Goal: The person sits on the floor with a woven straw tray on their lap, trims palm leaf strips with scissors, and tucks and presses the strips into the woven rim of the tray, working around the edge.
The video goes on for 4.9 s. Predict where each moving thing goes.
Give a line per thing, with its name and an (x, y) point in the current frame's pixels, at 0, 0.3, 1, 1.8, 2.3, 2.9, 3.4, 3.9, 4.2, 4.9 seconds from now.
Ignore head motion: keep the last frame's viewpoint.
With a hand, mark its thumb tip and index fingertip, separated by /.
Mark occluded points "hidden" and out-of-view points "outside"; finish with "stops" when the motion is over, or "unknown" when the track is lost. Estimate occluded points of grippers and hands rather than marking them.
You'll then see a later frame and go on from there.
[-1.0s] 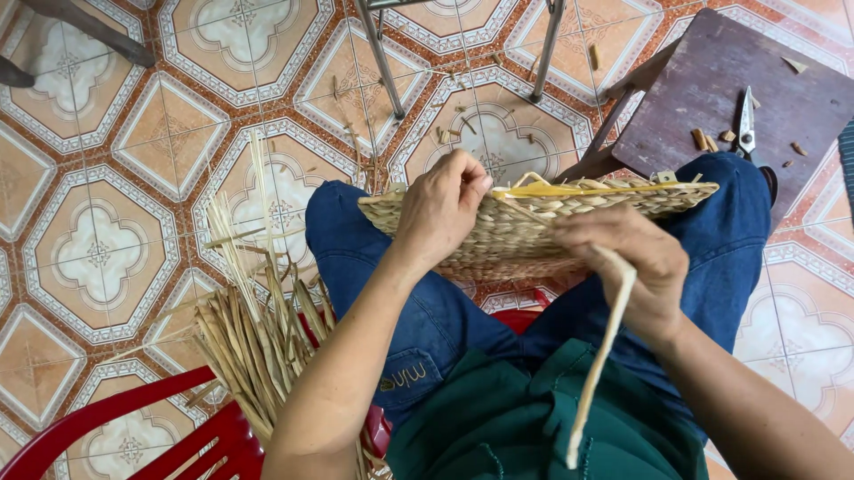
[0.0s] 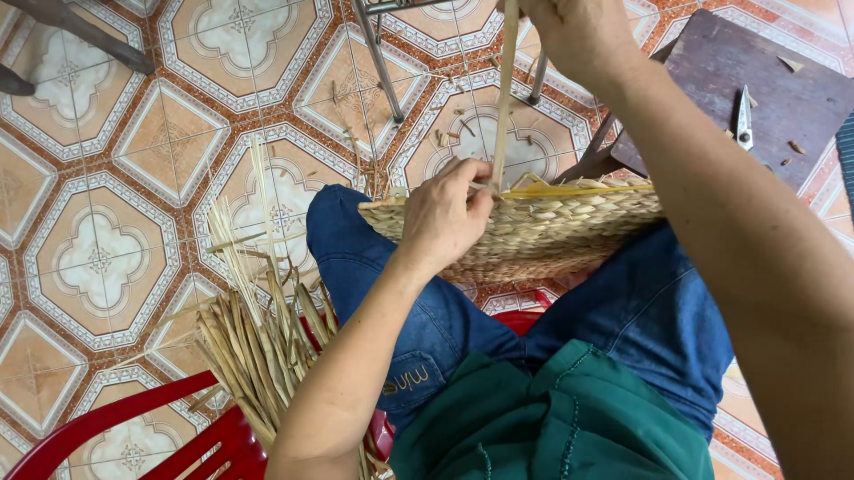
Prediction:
long pale palm leaf strip: (506, 80) (535, 76) (512, 106) (509, 146) (510, 257) (625, 297) (583, 321) (484, 81) (520, 83) (505, 98)
left hand: (487, 191)/(489, 182) (494, 203)/(486, 193) (494, 202)/(479, 181) (492, 179)/(486, 186) (496, 178)/(485, 186) (498, 181)/(487, 176) (502, 192)/(500, 192) (504, 183)/(495, 186) (497, 186)/(493, 181) (506, 200)/(488, 192)
right hand: outside/(536, 7) (566, 6)/(564, 22) (512, 89)/(505, 109) (539, 148)/(542, 136) (562, 320)/(570, 315) (556, 242)/(549, 230) (534, 277)/(524, 256) (484, 48)/outside (530, 42)/(529, 34) (514, 80)/(510, 91)

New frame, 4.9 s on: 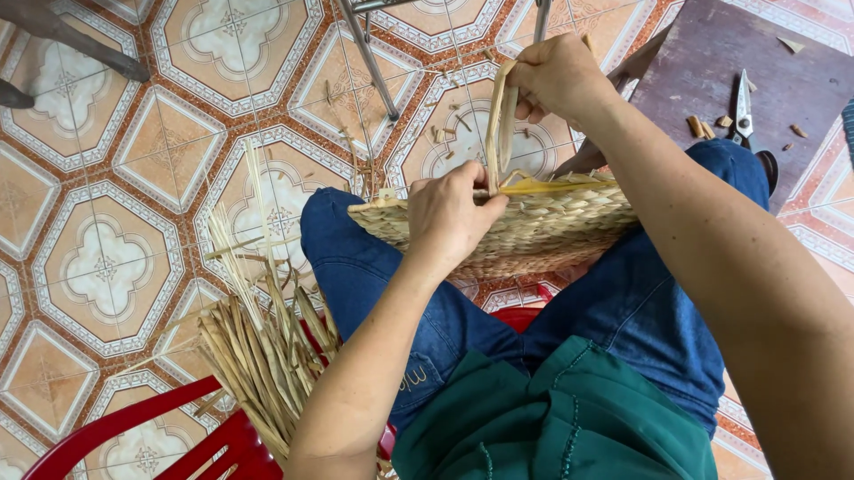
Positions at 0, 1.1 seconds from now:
long pale palm leaf strip: (500, 93) (494, 156)
left hand: (504, 198)/(486, 190) (482, 187)/(485, 178)
right hand: (510, 74)/(506, 85) (547, 144)/(538, 131)

